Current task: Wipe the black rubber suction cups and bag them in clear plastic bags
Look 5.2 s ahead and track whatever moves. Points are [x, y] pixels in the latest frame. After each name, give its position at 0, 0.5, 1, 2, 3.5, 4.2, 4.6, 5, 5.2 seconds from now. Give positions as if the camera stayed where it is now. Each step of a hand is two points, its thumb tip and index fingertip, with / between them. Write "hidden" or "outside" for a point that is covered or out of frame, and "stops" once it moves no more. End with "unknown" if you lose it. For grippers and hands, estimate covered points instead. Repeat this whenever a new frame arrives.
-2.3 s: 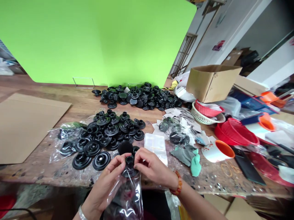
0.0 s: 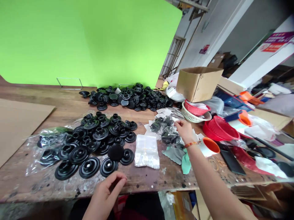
black rubber suction cup: [127, 156] [127, 156] [127, 156] [124, 159] [130, 176] [136, 125] [148, 121] stops
clear plastic bag: hidden hidden [124, 186] [114, 200] [130, 194] [138, 125] [149, 121] stops
left hand: [127, 179]/[127, 182] [128, 175]/[128, 178] [127, 169]/[131, 166] [105, 174]/[104, 185] [125, 170]/[124, 173] [123, 171]/[124, 170] [120, 170]/[121, 171] [124, 169]/[126, 169] [120, 166]/[129, 163]
right hand: [175, 119]/[176, 122] [142, 153]/[141, 156] [119, 219]/[115, 215] [128, 159]/[120, 155] [136, 168]/[136, 171] [149, 121]/[148, 123] [150, 133]/[148, 135] [144, 148]/[143, 153] [142, 161]/[137, 164]

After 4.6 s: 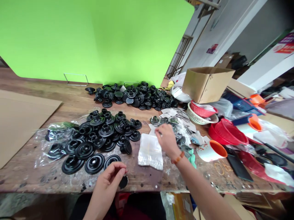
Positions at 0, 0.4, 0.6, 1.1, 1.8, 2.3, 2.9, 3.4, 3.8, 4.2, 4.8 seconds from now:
black rubber suction cup: [126, 147] [126, 147] [126, 147] [126, 147] [126, 147] [127, 148] [134, 175] [138, 177] [138, 177] [131, 175] [126, 179]
clear plastic bag: hidden hidden [144, 161] [130, 200] [118, 200] [115, 197] [130, 198] [133, 197] [139, 197] [129, 200] [125, 199]
left hand: [126, 168]/[126, 169] [130, 167]/[131, 167] [126, 164]/[134, 161] [128, 171]/[125, 186] [115, 167]/[116, 178] [116, 173]/[117, 177] [130, 172]/[131, 174] [131, 173]/[132, 179] [130, 174]/[134, 177] [127, 166]/[128, 167] [124, 166]/[123, 167]
right hand: [155, 133]/[153, 134] [149, 147]/[148, 152] [148, 161]/[143, 163] [130, 180]/[128, 169] [124, 167]/[131, 180] [130, 148]/[128, 145] [134, 166]/[133, 166] [139, 167]/[136, 168] [139, 164]/[137, 167] [135, 174]/[131, 167] [132, 176]/[136, 173]

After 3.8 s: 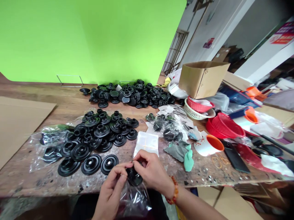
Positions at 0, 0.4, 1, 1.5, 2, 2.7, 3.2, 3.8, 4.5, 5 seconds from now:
black rubber suction cup: [134, 175] [127, 173] [121, 178] [118, 179] [119, 182] [122, 183] [143, 120] [145, 122] stops
clear plastic bag: [134, 196] [124, 199] [121, 198] [116, 198] [116, 196] [121, 182] [147, 123] stops
clear plastic bag: hidden hidden hidden hidden hidden [101, 205] [111, 194] [111, 185] [121, 190] [117, 205]
left hand: [125, 173]/[130, 176] [122, 165]/[123, 166] [119, 166]/[118, 166] [115, 164]/[115, 164] [118, 165]/[116, 166] [115, 171]/[115, 175] [104, 161]/[108, 160] [111, 164]/[106, 159] [121, 176]/[121, 168] [101, 177]/[103, 185]
right hand: [135, 163]/[133, 166] [130, 172]/[126, 166] [127, 175]/[132, 171] [126, 179]/[128, 175] [127, 172]/[131, 169] [127, 180]/[128, 172] [151, 119]/[150, 120] [109, 190]/[106, 167] [122, 177]/[122, 181] [122, 179]/[129, 181]

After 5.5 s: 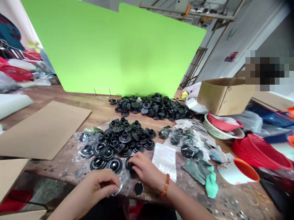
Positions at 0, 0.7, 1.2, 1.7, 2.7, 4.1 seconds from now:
black rubber suction cup: [131, 165] [145, 164] [144, 169] [144, 165] [137, 175] [143, 170]
clear plastic bag: [119, 186] [146, 182] [141, 178] [141, 185] [137, 180] [141, 173]
left hand: [118, 186]/[119, 192] [146, 173]/[148, 176] [141, 163]/[138, 162] [141, 162]/[137, 159] [140, 167]/[139, 169] [140, 178]/[142, 181]
right hand: [133, 166]/[127, 163] [145, 158]/[148, 162] [145, 173]/[146, 167] [142, 172]/[142, 168] [147, 171]/[145, 169] [150, 179]/[147, 183]

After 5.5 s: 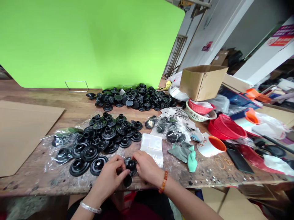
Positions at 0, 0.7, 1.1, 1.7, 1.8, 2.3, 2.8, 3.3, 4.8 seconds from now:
black rubber suction cup: [130, 166] [128, 160] [156, 114] [161, 120] [161, 120] [161, 120] hidden hidden hidden
clear plastic bag: [130, 167] [127, 162] [158, 115] [162, 120] [162, 120] [162, 120] hidden hidden hidden
black rubber suction cup: [136, 136] [136, 136] [136, 136] [136, 136] [136, 136] [136, 136] [132, 149] [124, 158] [126, 157]
clear plastic bag: hidden hidden hidden hidden hidden [122, 183] [111, 167] [124, 177] [112, 185]
left hand: [127, 168]/[124, 174] [122, 159]/[124, 160] [123, 161]/[125, 162] [136, 167]/[137, 174] [135, 166]/[136, 173] [130, 159]/[131, 158] [121, 164]/[120, 160] [124, 166]/[123, 163] [114, 174]/[114, 179]
right hand: [138, 164]/[132, 162] [138, 154]/[133, 156] [167, 112]/[164, 113] [146, 150]/[146, 152] [146, 149]/[146, 152] [125, 188]/[125, 189] [132, 147]/[131, 143] [128, 162]/[127, 167] [131, 156]/[123, 153]

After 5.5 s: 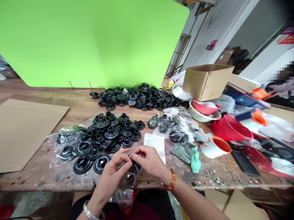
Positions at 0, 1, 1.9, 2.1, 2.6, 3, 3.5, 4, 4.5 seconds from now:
black rubber suction cup: [135, 165] [130, 164] [129, 175] [144, 141] [174, 119] hidden hidden hidden hidden
clear plastic bag: [125, 186] [130, 186] [128, 183] [147, 139] [174, 118] [158, 108] stops
black rubber suction cup: [127, 142] [127, 142] [127, 142] [127, 142] [127, 142] [127, 142] [127, 142] [126, 143] [126, 155]
clear plastic bag: hidden hidden hidden hidden hidden hidden [133, 167] [117, 182] [123, 187]
left hand: [131, 161]/[130, 164] [127, 158]/[124, 161] [128, 158]/[123, 161] [123, 154]/[121, 152] [132, 162]/[131, 162] [133, 161]/[132, 162] [133, 159]/[138, 157] [117, 155]/[120, 157] [125, 161]/[126, 154]
right hand: [134, 153]/[134, 159] [136, 157]/[138, 160] [137, 164]/[133, 168] [156, 141]/[153, 143] [179, 116]/[180, 119] [149, 152]/[148, 154] [133, 182]/[130, 185] [128, 143]/[123, 139] [130, 157]/[127, 156]

